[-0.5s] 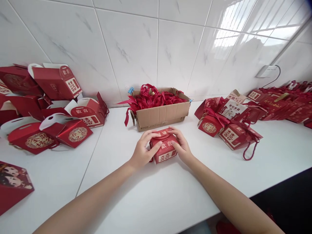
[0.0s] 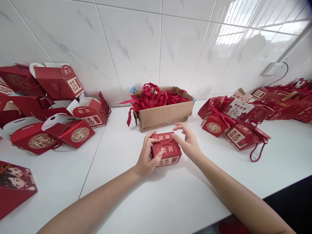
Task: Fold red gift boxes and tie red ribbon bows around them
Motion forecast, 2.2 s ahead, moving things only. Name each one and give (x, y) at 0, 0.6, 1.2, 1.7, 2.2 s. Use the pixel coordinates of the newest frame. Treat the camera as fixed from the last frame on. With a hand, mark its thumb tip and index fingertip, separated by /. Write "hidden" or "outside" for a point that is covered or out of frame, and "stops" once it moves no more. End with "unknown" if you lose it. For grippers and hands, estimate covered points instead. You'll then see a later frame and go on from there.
long red satin ribbon: hidden hidden (205, 50) (193, 50) outside
right hand: (173, 134)/(173, 131) (138, 94)/(139, 96) (254, 6)/(230, 10) (199, 17)/(202, 24) unknown

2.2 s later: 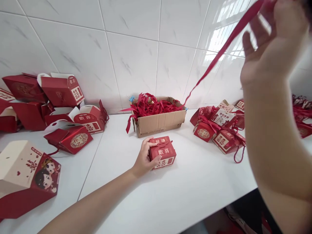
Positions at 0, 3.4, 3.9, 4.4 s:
red gift box with gold characters and cord handle: (162, 152) (118, 141) stops
long red satin ribbon: (219, 55) (98, 149) stops
cream and red box with cartoon couple: (28, 172) (156, 146) (188, 127) (195, 118)
plain red gift box with window: (21, 199) (21, 199) (139, 145) (176, 128)
right hand: (274, 7)/(268, 7) (157, 158)/(161, 143) (183, 134)/(194, 129) (173, 153)/(188, 125)

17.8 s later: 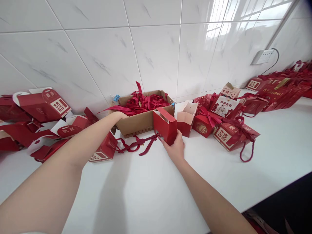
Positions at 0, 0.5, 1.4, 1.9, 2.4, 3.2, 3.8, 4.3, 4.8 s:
plain red gift box with window: (165, 125) (165, 126) (165, 126) (165, 126) (157, 139) (133, 179) (132, 192) (131, 188) (127, 188)

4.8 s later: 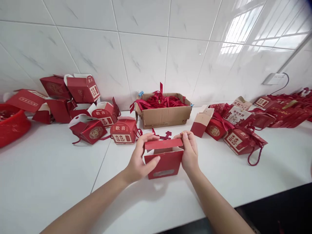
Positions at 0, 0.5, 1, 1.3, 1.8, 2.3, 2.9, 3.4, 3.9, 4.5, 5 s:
plain red gift box with window: (164, 159) (168, 155) (170, 155) (168, 154) (169, 154) (170, 152) (171, 151) (163, 164) (161, 171) (166, 163) (170, 154)
small gold fastener: (176, 127) (189, 126) (189, 132) (188, 135) (187, 134) (189, 133) (189, 133) (172, 143) (164, 159) (167, 149) hidden
left hand: (158, 158)/(154, 137) (162, 141)/(164, 143) (165, 146)/(168, 145) (164, 138)/(162, 135) (164, 143)/(162, 142) (164, 143)/(161, 142) (165, 142)/(161, 143) (161, 149)/(158, 151) (158, 156)/(156, 158) (164, 148)/(160, 150) (165, 143)/(170, 138)
right hand: (186, 133)/(182, 138) (192, 126)/(188, 128) (191, 132)/(186, 134) (189, 137)/(186, 136) (188, 136)/(185, 134) (189, 135)/(186, 132) (189, 135)/(188, 134) (174, 143)/(173, 145) (165, 160)/(163, 160) (174, 148)/(169, 153) (172, 144)/(170, 142)

